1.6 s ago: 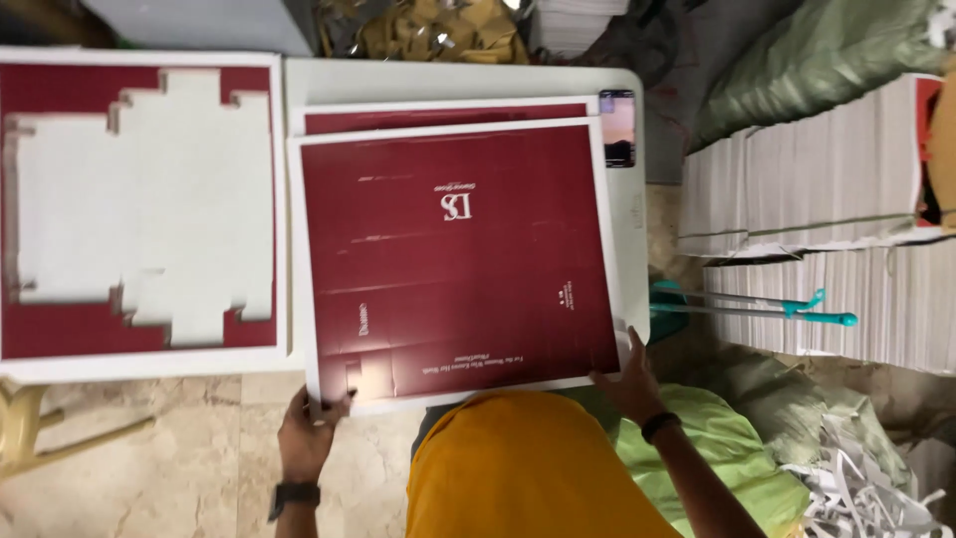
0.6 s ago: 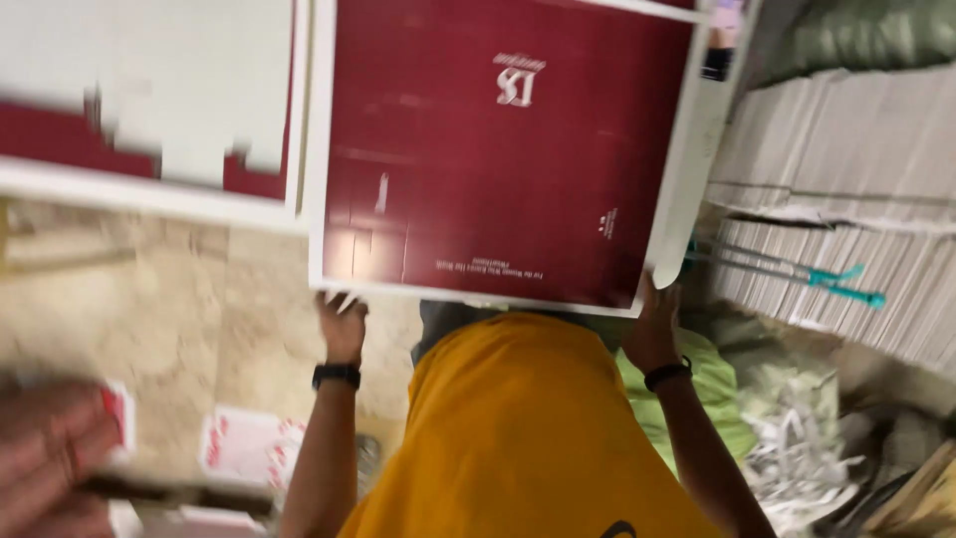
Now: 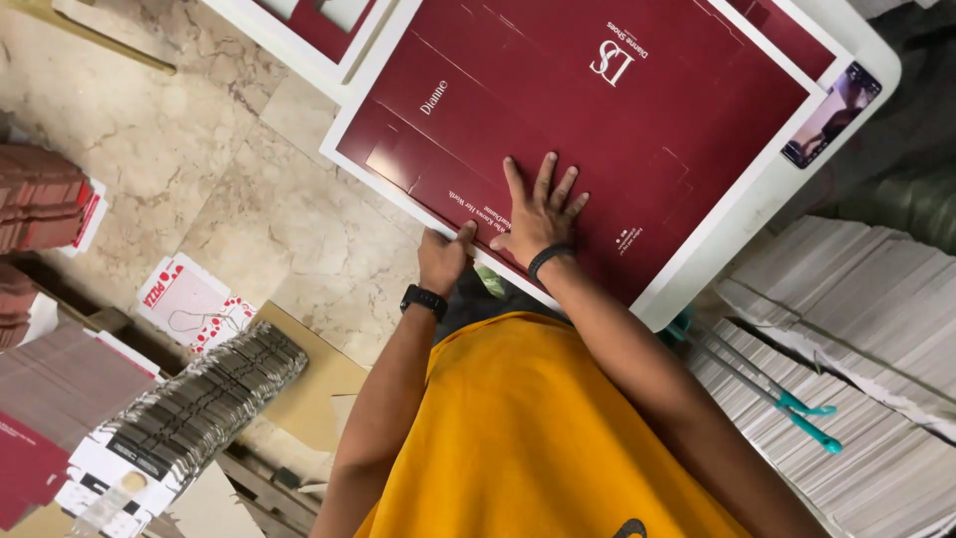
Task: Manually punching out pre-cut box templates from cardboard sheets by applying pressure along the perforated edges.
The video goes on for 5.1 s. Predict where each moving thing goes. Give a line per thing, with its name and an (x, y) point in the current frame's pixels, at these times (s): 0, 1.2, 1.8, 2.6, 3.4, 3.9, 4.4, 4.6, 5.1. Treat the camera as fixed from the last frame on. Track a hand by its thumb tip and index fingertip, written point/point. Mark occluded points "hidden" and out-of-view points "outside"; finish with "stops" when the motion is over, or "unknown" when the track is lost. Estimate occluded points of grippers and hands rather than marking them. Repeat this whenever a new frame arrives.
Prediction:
stack of maroon die-cut box templates: (575, 127) (566, 108) (581, 116) (578, 115) (574, 114) (571, 112) (561, 116) (572, 115) (585, 125)
stack of maroon white-edged cardboard sheet frames: (575, 127) (566, 108) (581, 116) (578, 115) (574, 114) (571, 112) (561, 116) (572, 115) (585, 125)
left hand: (470, 223)/(456, 231) (590, 307)/(666, 244) (580, 288)/(661, 242) (583, 299)/(663, 239) (587, 289)/(660, 241) (577, 311)/(656, 239) (636, 227)/(683, 157) (663, 228)/(691, 116) (670, 218)/(692, 111)
right hand: (495, 245)/(510, 160) (630, 332)/(603, 316) (622, 327)/(589, 318) (617, 313)/(577, 334) (614, 326)/(586, 343) (631, 323)/(633, 325) (688, 239)/(673, 248) (692, 207)/(684, 226) (709, 214)/(699, 224)

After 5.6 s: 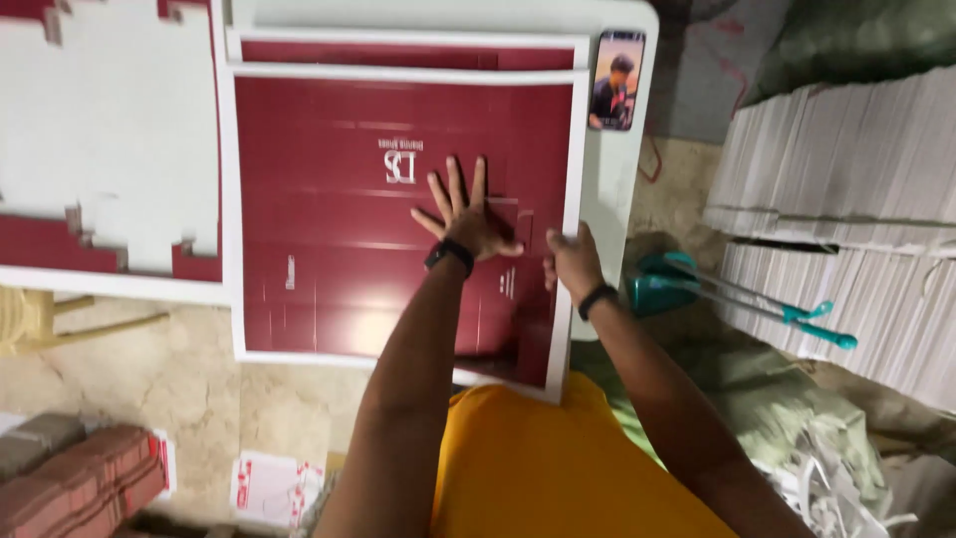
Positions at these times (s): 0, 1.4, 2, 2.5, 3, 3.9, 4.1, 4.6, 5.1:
stack of maroon die-cut box templates: (400, 224) (395, 214) (398, 211) (403, 225) (400, 214) (380, 217) (372, 214) (376, 217) (382, 224)
stack of maroon white-edged cardboard sheet frames: (400, 224) (395, 214) (398, 211) (403, 225) (400, 214) (380, 217) (372, 214) (376, 217) (376, 222)
left hand: (523, 255)/(480, 160) (489, 152)/(417, 83) (494, 153)/(416, 91) (304, 144)/(279, 128) (267, 136)/(244, 129) (250, 127)/(248, 141) (245, 122)/(240, 142) (242, 102)/(239, 140) (218, 129)/(225, 150)
right hand: (553, 229)/(559, 225) (534, 152)/(544, 183) (544, 157)/(556, 185) (542, 132)/(569, 134) (533, 133)/(587, 135) (300, 126)/(313, 153) (300, 128)/(311, 156) (298, 126)/(302, 153) (284, 121)/(296, 155)

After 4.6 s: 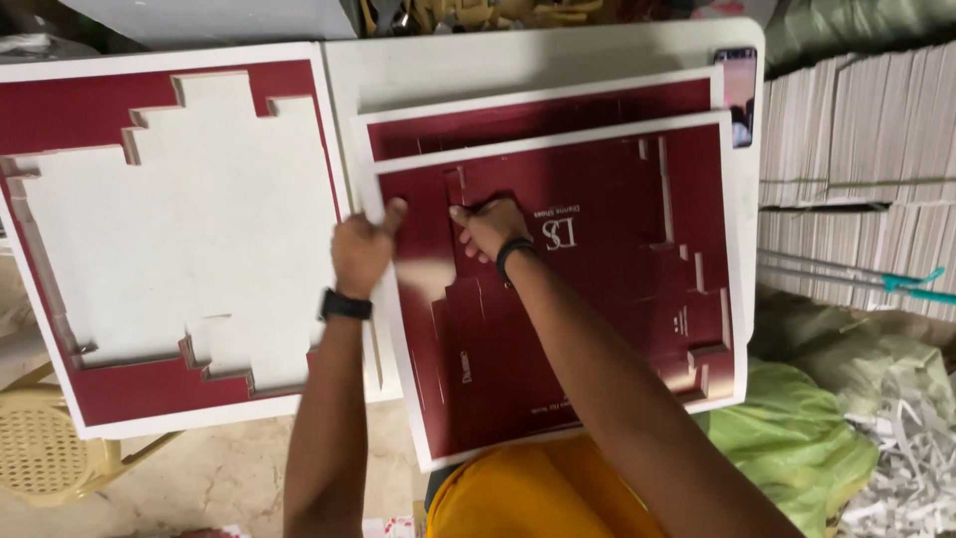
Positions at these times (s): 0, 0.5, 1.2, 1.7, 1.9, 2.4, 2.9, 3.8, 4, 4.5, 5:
stack of maroon die-cut box templates: (560, 291) (565, 297) (566, 290) (578, 289) (579, 287) (567, 286) (571, 291) (567, 294) stops
stack of maroon white-edged cardboard sheet frames: (560, 291) (558, 296) (566, 290) (578, 289) (579, 287) (567, 286) (564, 290) (567, 294) stops
left hand: (404, 204)/(385, 239) (387, 238)/(371, 251) (434, 324)/(402, 319) (453, 337)/(418, 354) (464, 354)/(426, 375) (434, 368)/(400, 356) (445, 379)/(420, 379) (460, 446)/(437, 448) (458, 440)/(443, 449) (489, 441)/(485, 437) (486, 444)/(496, 458)
right hand: (452, 213)/(457, 239) (452, 214)/(458, 244) (438, 338)/(456, 348) (444, 333)/(455, 341) (461, 330)/(483, 302) (448, 367)/(465, 383) (437, 383)/(454, 378) (469, 440)/(498, 442) (467, 438)/(496, 442) (471, 451)/(501, 448) (471, 450)/(499, 447)

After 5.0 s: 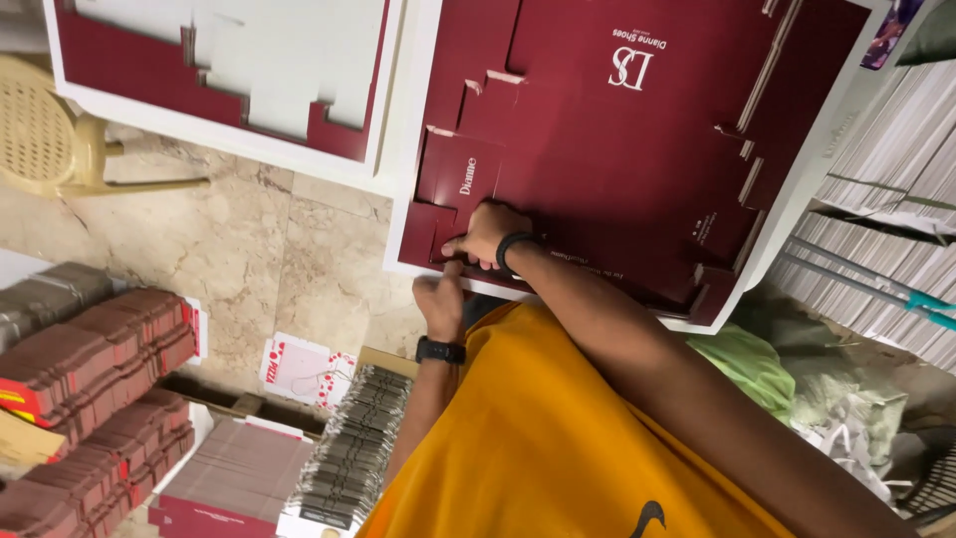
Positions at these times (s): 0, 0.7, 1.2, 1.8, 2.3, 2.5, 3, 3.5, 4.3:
stack of maroon die-cut box templates: (605, 142) (614, 139) (604, 136) (626, 140) (603, 145) (613, 151) (607, 157) (612, 145) (616, 142)
stack of maroon white-edged cardboard sheet frames: (605, 142) (609, 137) (604, 130) (626, 140) (601, 143) (607, 147) (601, 153) (610, 144) (620, 143)
left hand: (459, 266)/(463, 283) (425, 217)/(414, 224) (445, 241)/(416, 254) (462, 245)/(432, 257) (427, 206)/(396, 211) (457, 204)/(407, 185) (409, 201)/(394, 195) (427, 201)/(422, 197) (441, 199)/(409, 190)
right hand: (444, 252)/(472, 264) (442, 253)/(477, 257) (455, 245)/(476, 242) (476, 263)/(485, 250) (670, 245)/(671, 238) (726, 292)/(768, 262) (708, 291)/(744, 271) (727, 294)/(748, 275) (743, 287)/(757, 272)

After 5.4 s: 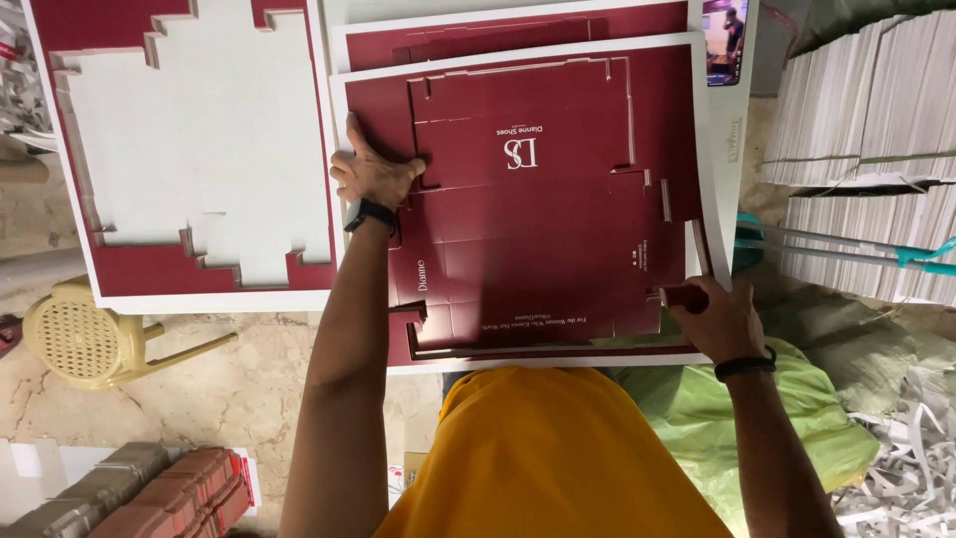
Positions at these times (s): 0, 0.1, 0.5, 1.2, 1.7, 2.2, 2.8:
stack of maroon white-edged cardboard sheet frames: (526, 206) (526, 204) (528, 202) (569, 222) (591, 234) (617, 213) (508, 292)
left hand: (424, 168)/(351, 119) (429, 160)/(345, 113) (385, 153)/(373, 146) (403, 124)/(351, 160) (380, 172)/(329, 235) (382, 161)/(348, 209) (304, 328)/(276, 362)
right hand: (673, 304)/(688, 284) (674, 303)/(687, 285) (669, 302)/(688, 280) (729, 306)/(743, 268) (810, 325)/(842, 273) (882, 283)/outside (775, 260)/(765, 207)

